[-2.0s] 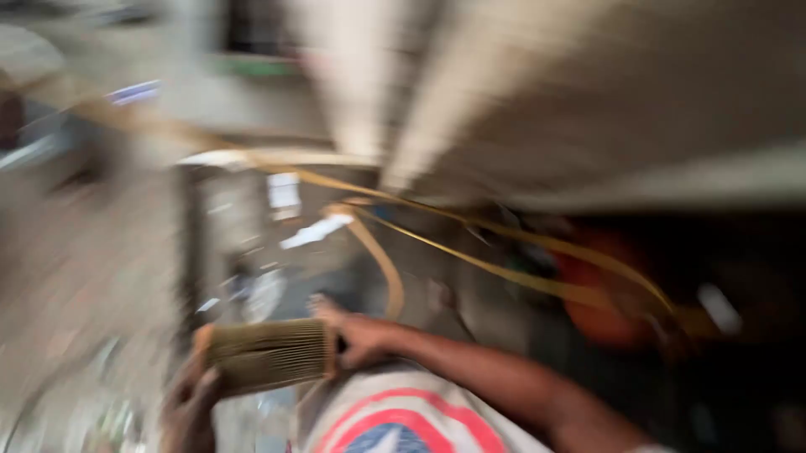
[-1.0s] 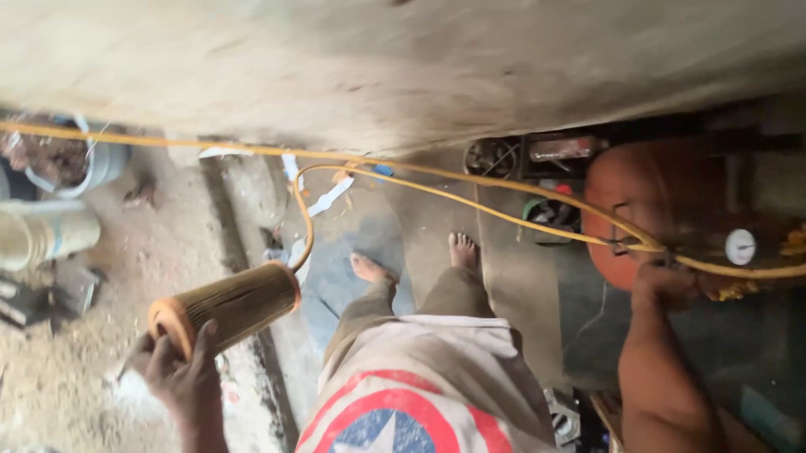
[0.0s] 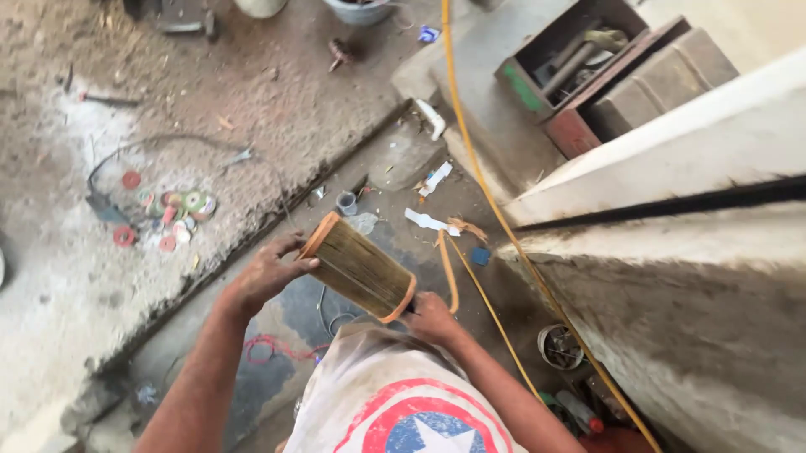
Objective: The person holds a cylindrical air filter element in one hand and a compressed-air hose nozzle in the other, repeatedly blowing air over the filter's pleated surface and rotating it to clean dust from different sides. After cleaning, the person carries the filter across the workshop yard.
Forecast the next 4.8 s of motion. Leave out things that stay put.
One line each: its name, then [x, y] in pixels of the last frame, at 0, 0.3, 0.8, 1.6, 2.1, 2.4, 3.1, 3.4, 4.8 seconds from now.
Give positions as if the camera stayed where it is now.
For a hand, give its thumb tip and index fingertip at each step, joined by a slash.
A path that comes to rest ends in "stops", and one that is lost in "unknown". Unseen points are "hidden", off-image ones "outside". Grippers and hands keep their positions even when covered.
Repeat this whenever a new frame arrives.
cylindrical pleated air filter with orange end caps: [359, 267] [337, 245] [359, 241] [339, 244] [327, 241] stops
blue air blow gun on a yellow hose: [412, 306] [408, 293] [419, 285] [410, 303] [408, 305] [412, 306] [402, 295] stops
left hand: [316, 257]/[305, 238] [297, 213]/[299, 215] [331, 230]/[324, 209] [313, 233]/[304, 215] [300, 219]/[295, 211] [288, 206]/[290, 215] [291, 232]/[291, 216] [288, 221]/[287, 210] [284, 232]/[286, 216]
right hand: [395, 313]/[398, 302] [406, 303]/[413, 291] [408, 298]/[412, 282] [409, 316]/[413, 309] [409, 320]/[412, 313] [412, 320]/[413, 311] [404, 308]/[409, 302] [409, 313]/[414, 307] [408, 316]/[410, 311]

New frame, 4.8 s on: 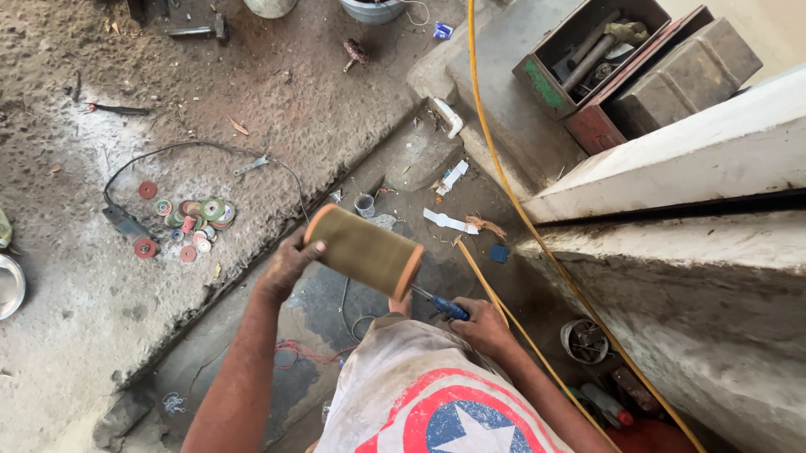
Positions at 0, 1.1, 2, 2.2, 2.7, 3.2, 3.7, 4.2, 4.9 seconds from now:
cylindrical pleated air filter with orange end caps: [364, 252] [361, 251] [375, 249] [385, 260] [366, 247] [371, 254] [385, 254] [377, 254] [397, 240]
blue air blow gun on a yellow hose: [448, 307] [456, 309] [452, 307] [447, 300] [459, 306] [449, 303] [447, 298] [445, 301] [468, 301]
left hand: [329, 246]/[324, 228] [320, 233]/[319, 219] [337, 245]/[333, 217] [350, 257]/[346, 231] [331, 241]/[325, 218] [336, 255]/[330, 229] [346, 251]/[344, 220] [343, 245]/[334, 223] [400, 220]/[390, 183]
right hand: [453, 324]/[453, 318] [455, 327]/[451, 320] [457, 324]/[456, 320] [453, 313]/[456, 310] [464, 322]/[459, 314] [457, 320]/[455, 314] [451, 312]/[452, 298] [449, 316]/[450, 309] [486, 286]/[493, 274]

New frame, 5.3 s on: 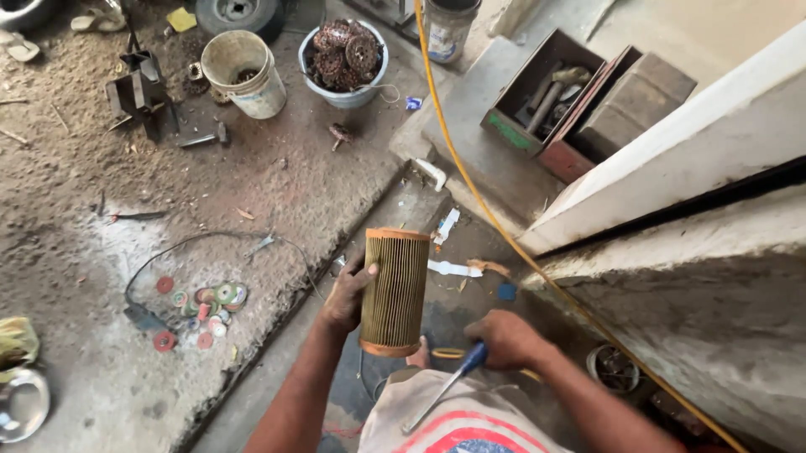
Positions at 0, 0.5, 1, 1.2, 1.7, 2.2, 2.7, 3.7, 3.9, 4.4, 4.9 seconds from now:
cylindrical pleated air filter with orange end caps: [394, 292] [402, 299] [414, 321] [435, 335] [469, 371] [463, 387] [412, 364] [377, 334] [369, 330] [368, 337] [371, 340]
blue air blow gun on a yellow hose: [470, 362] [483, 350] [523, 322] [523, 355] [571, 359] [559, 370] [514, 374] [461, 395] [468, 377] [465, 390] [463, 400]
left hand: [373, 265]/[384, 242] [374, 280]/[398, 260] [383, 303]/[415, 281] [407, 325]/[431, 291] [440, 362]/[468, 334] [430, 387]/[457, 351] [373, 358]/[404, 323] [339, 327]/[375, 306] [338, 309]/[374, 302] [326, 331]/[376, 301] [333, 327]/[379, 296]
right hand: [486, 328]/[477, 314] [485, 344]/[483, 335] [508, 380]/[504, 371] [525, 387]/[519, 380] [550, 394]/[550, 383] [554, 422]/[548, 409] [508, 390]/[508, 378] [469, 371]/[468, 365] [462, 377]/[465, 371] [465, 375]/[464, 372] [472, 378]/[470, 368]

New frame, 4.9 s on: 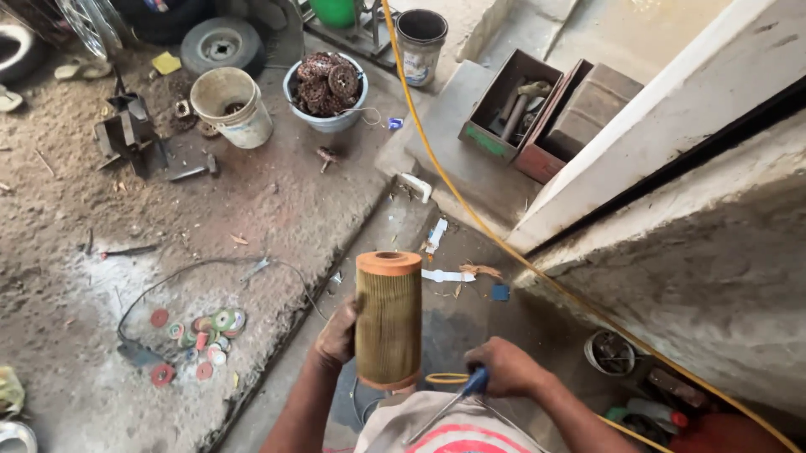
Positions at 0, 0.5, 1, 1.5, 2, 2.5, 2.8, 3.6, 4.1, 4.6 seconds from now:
cylindrical pleated air filter with orange end caps: [388, 320] [389, 323] [391, 323] [387, 325] [380, 320] [376, 320] [383, 324] [425, 329] [460, 346] [412, 326]
blue air blow gun on a yellow hose: [475, 383] [468, 386] [471, 378] [469, 372] [467, 361] [471, 357] [489, 331] [510, 366] [540, 385] [526, 361]
left hand: [353, 306]/[389, 282] [357, 308]/[386, 287] [360, 310]/[385, 288] [351, 310]/[385, 293] [347, 309]/[379, 282] [345, 301]/[380, 280] [342, 317]/[385, 288] [425, 307]/[404, 283] [433, 325]/[429, 301] [406, 343]/[370, 326]
right hand: [480, 361]/[478, 351] [479, 364]/[472, 354] [481, 366]/[472, 352] [480, 365]/[470, 351] [473, 354]/[463, 345] [474, 352]/[466, 347] [472, 360]/[475, 351] [510, 374]/[507, 363] [538, 385]/[546, 379] [516, 377]/[526, 370]

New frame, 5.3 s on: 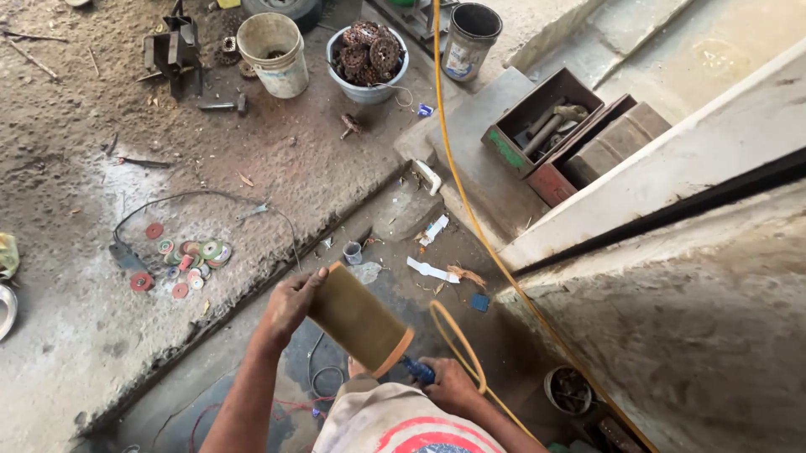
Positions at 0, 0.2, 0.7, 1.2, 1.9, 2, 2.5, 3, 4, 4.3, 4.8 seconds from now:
cylindrical pleated air filter with orange end caps: [359, 318] [354, 302] [337, 295] [309, 287] [319, 292] [313, 286] [325, 295] [306, 277] [304, 274] [325, 294] [307, 280]
blue air blow gun on a yellow hose: [419, 370] [413, 353] [398, 353] [390, 353] [378, 348] [379, 349] [377, 341] [387, 345] [389, 349] [382, 343] [394, 354]
left hand: [323, 273]/[326, 290] [317, 267]/[322, 278] [314, 271]/[309, 265] [279, 251]/[279, 257] [291, 278]/[291, 265] [283, 268]/[283, 256] [286, 278]/[296, 264] [276, 261]/[273, 249] [272, 257]/[272, 245] [285, 280]/[299, 256] [272, 266]/[277, 252]
right hand: [423, 386]/[418, 378] [418, 365]/[412, 352] [405, 368]/[401, 363] [392, 369]/[390, 365] [375, 368]/[377, 364] [378, 369]/[378, 366] [375, 357]/[374, 352] [382, 366]/[384, 362] [385, 367]/[385, 363] [378, 359]/[378, 354] [387, 371]/[387, 366]

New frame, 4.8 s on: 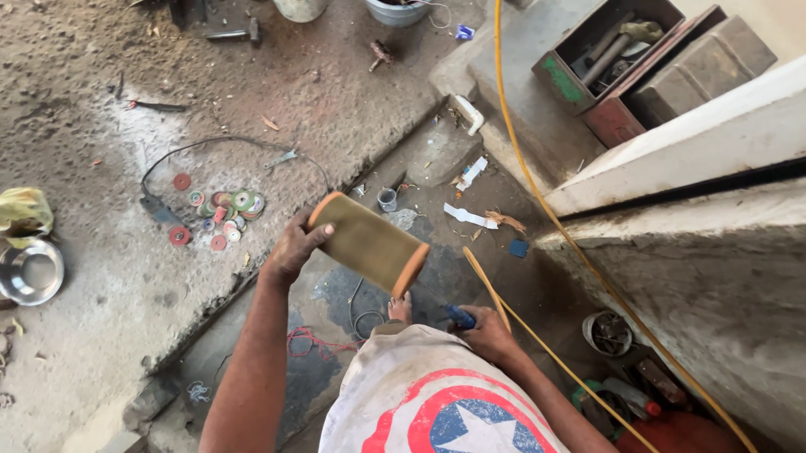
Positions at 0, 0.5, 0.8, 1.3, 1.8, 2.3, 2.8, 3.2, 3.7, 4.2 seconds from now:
cylindrical pleated air filter with orange end caps: [368, 244] [390, 261] [381, 257] [360, 222] [410, 249] [414, 256] [413, 255] [400, 258] [408, 258] [408, 269]
blue air blow gun on a yellow hose: [461, 317] [449, 305] [447, 309] [503, 283] [512, 266] [506, 285] [503, 283] [478, 312] [482, 317] [484, 319]
left hand: [332, 232]/[330, 214] [351, 249]/[355, 222] [349, 244]/[344, 220] [359, 209]/[332, 195] [408, 229]/[398, 194] [389, 232]/[411, 211] [385, 235]/[408, 214] [372, 238]/[412, 219] [374, 239]/[408, 223] [377, 244]/[408, 231]
right hand: [455, 335]/[454, 329] [449, 324]/[448, 318] [452, 327]/[448, 319] [506, 267]/[513, 270] [500, 270]/[497, 271] [493, 276]/[495, 286] [484, 285]/[496, 288] [481, 306]/[485, 298] [485, 315]/[488, 308] [487, 320]/[491, 309]

